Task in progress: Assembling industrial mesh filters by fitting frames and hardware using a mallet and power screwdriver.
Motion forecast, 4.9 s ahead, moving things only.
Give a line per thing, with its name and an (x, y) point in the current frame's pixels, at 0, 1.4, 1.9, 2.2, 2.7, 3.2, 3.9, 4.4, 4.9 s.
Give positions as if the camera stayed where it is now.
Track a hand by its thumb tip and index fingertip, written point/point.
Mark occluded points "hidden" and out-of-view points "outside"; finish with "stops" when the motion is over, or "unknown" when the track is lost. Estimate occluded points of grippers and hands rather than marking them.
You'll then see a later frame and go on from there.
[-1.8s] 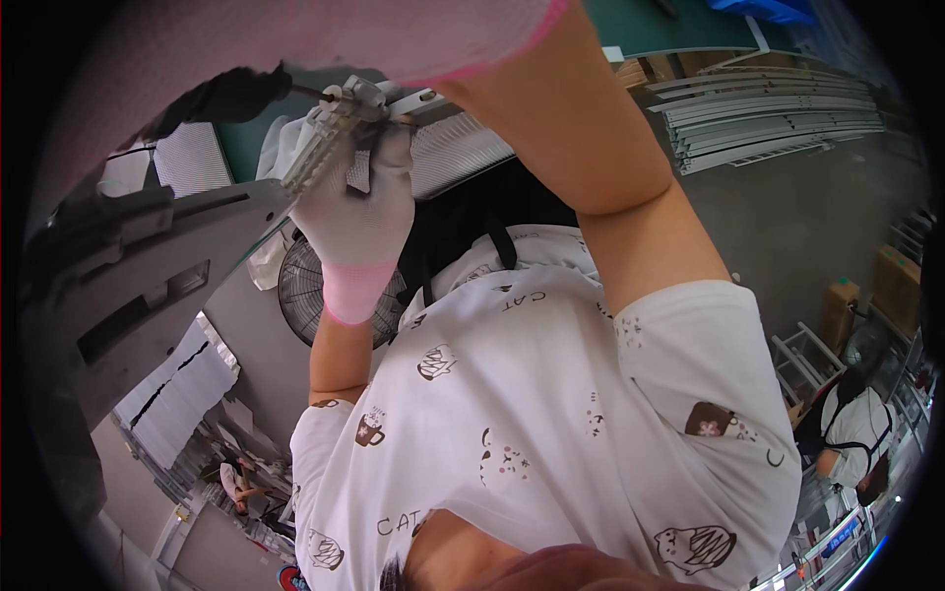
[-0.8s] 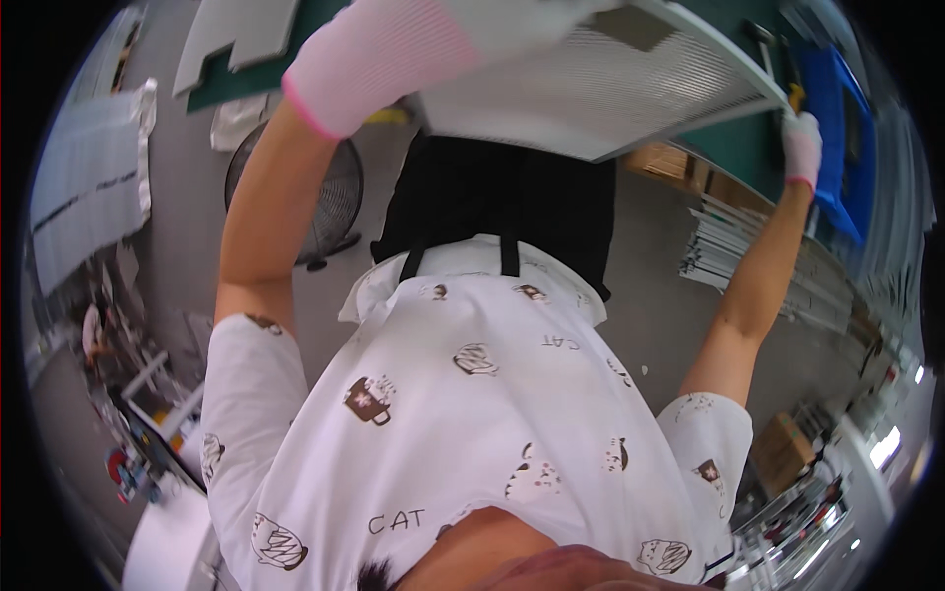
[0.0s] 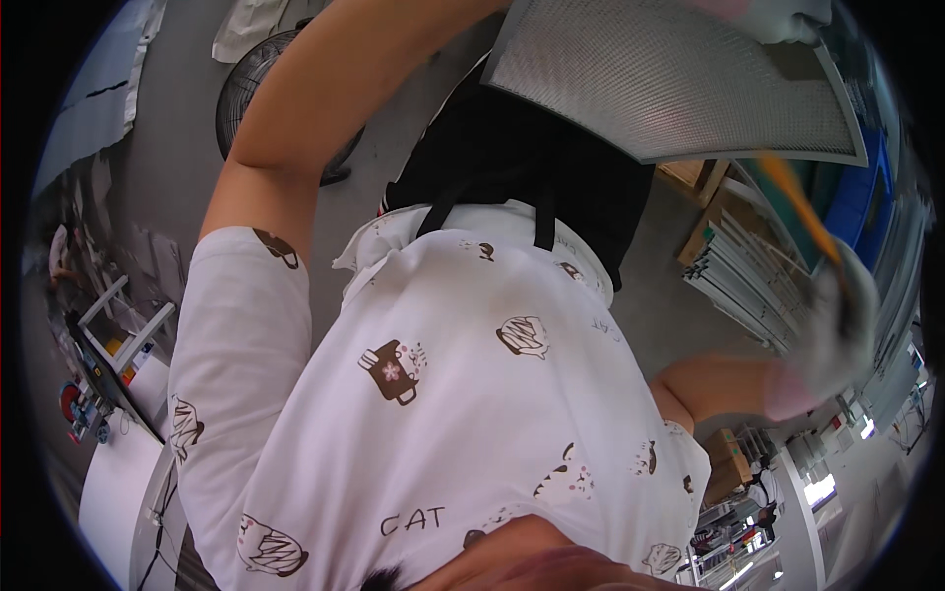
framed mesh filter: hidden (738, 26) (769, 65) (859, 168) (700, 1) (700, 1) (700, 1) (700, 1) (701, 51)
yellow scraper: (797, 199) (841, 167) stops
black-handled mallet: (842, 140) (842, 140) (842, 140) (842, 140) (842, 140) (823, 181) (819, 84) (827, 82) (822, 101)
right hand: (823, 248)/(830, 228) (796, 214)/(808, 161) (804, 239)/(808, 192) (819, 333)/(829, 298) (739, 133)/(729, 157) (792, 212)/(812, 198) (813, 115)/(819, 102) (833, 100)/(837, 96) (682, 184)/(687, 162)

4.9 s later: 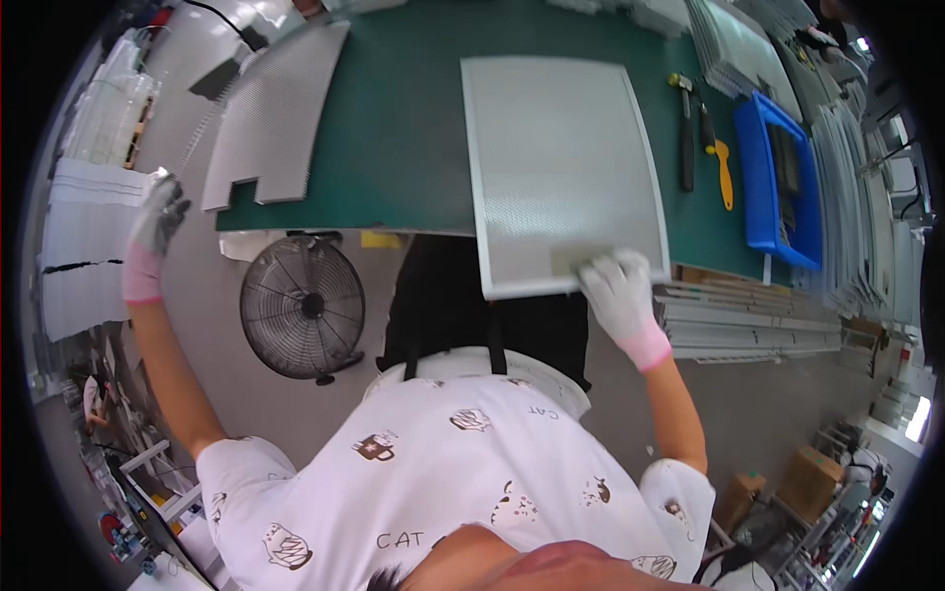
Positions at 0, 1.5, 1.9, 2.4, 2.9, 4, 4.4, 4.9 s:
notched mesh sheet: (207, 126) (527, 124) (508, 128) stops
notched mesh sheet: hidden outside outside outside outside (574, 100) (509, 135) (510, 142)
left hand: (168, 185)/(175, 175) (480, 214)/(442, 167) (468, 206)/(438, 165) outside outside (383, 22)/(451, 41) (434, 141)/(412, 109) (431, 158)/(413, 147)
right hand: (593, 289)/(585, 271) outside outside outside outside (707, 179)/(699, 119) (591, 188)/(612, 161) (594, 220)/(607, 200)

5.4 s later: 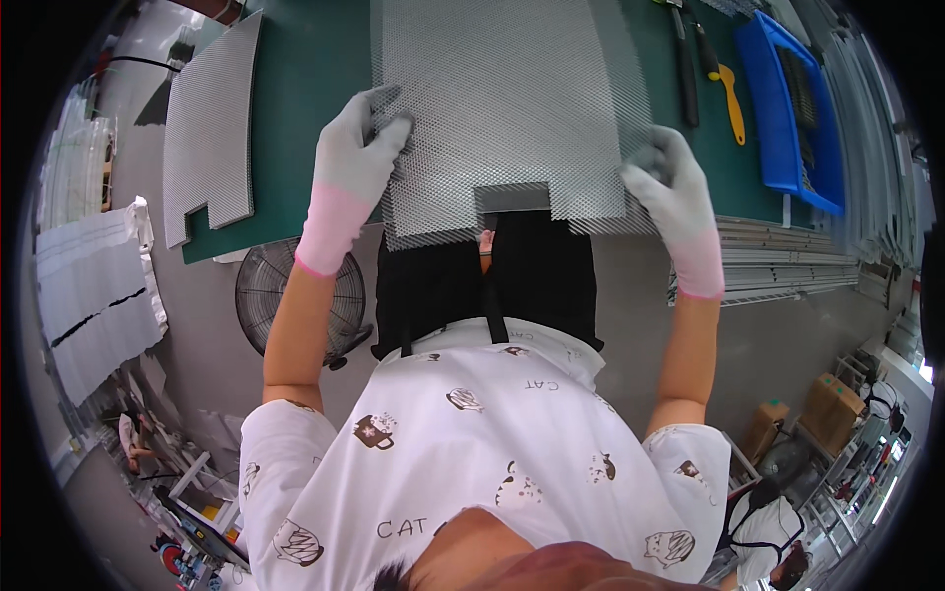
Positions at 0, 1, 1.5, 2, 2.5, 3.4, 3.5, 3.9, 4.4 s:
notched mesh sheet: (512, 111) (488, 103) (494, 98) (500, 83) stops
notched mesh sheet: hidden hidden hidden outside outside hidden outside (595, 60) (557, 130)
left hand: (407, 116)/(396, 93) (409, 136)/(383, 104) (401, 141)/(360, 89) (419, 125)/(449, 94) outside outside outside (420, 29)/(440, 15) (447, 160)/(416, 110)
right hand: (633, 167)/(645, 134) (595, 166)/(617, 132) (598, 175)/(604, 127) outside outside unknown

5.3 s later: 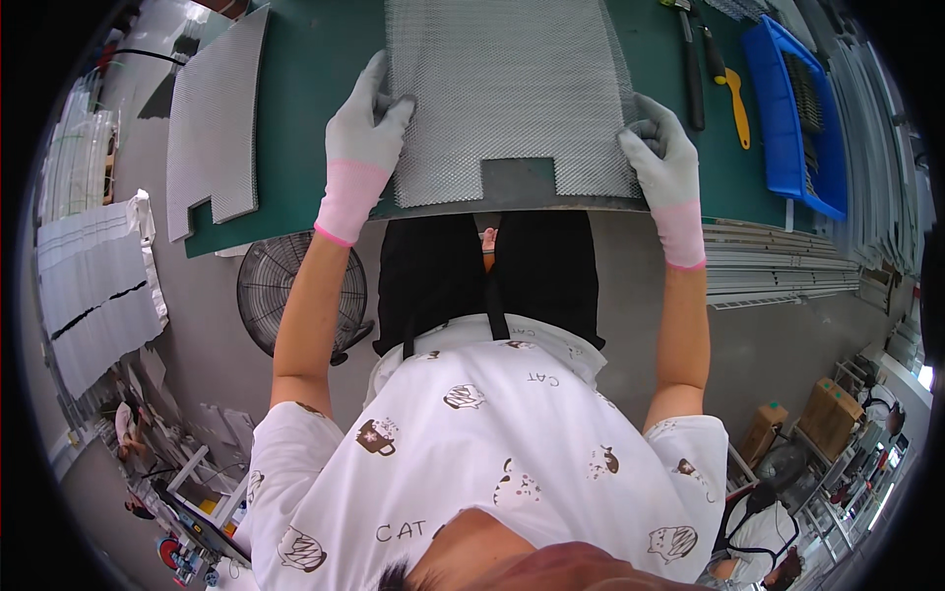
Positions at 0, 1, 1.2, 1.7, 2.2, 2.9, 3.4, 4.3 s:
notched mesh sheet: (509, 92) (505, 71) (505, 71) (505, 71) hidden hidden hidden hidden
notched mesh sheet: hidden outside outside outside (512, 85) (504, 77) (531, 65) (531, 65)
left hand: (411, 102)/(381, 59) (456, 107)/(474, 90) (465, 106)/(469, 85) (299, 69)/(295, 45) (427, 108)/(400, 73) (429, 119)/(392, 76) (429, 123)/(451, 97) (462, 87)/(453, 80)
right hand: (624, 134)/(636, 102) outside unknown

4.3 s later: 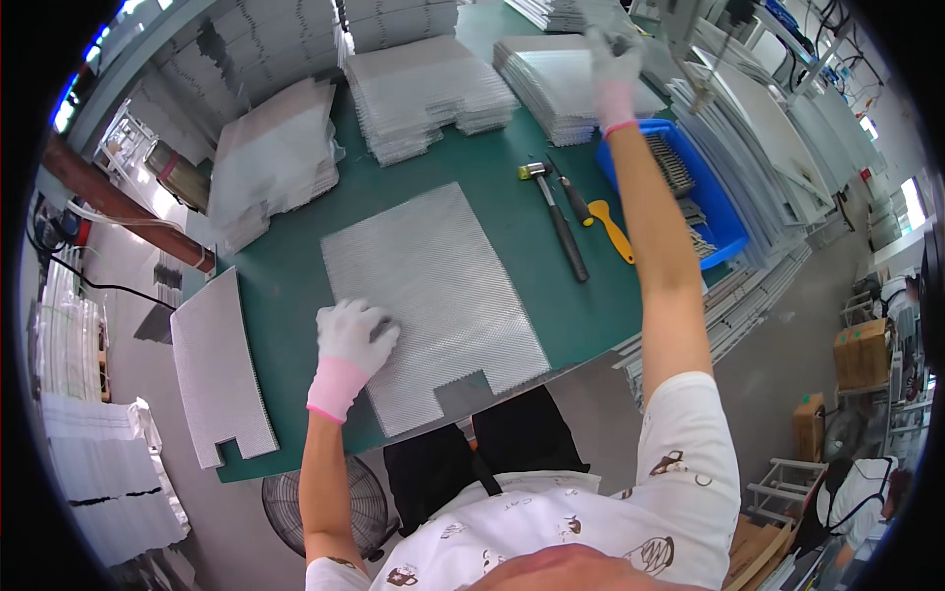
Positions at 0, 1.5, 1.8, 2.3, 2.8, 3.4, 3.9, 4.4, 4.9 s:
notched mesh sheet: (569, 52) (417, 317) (417, 318) (420, 319) (431, 296) (437, 311) (433, 346) stops
gray plastic latch handle: hidden hidden hidden hidden hidden hidden (517, 421) (499, 419) (493, 414)
left hand: (393, 333)/(385, 328) (380, 364)/(340, 338) (378, 368)/(336, 341) (382, 363)/(334, 340) (429, 387)/(409, 332) (413, 387)/(418, 345) (482, 472)/(477, 460) (454, 430)/(457, 423) (463, 444)/(472, 441)
right hand: (588, 35)/(610, 37) (507, 316)/(514, 280) (505, 321)/(514, 284) (461, 394)/(443, 332) (470, 401)/(442, 345) (690, 164)/(684, 151) (523, 421)/(520, 414) (506, 417)/(502, 414) (499, 412)/(494, 408)

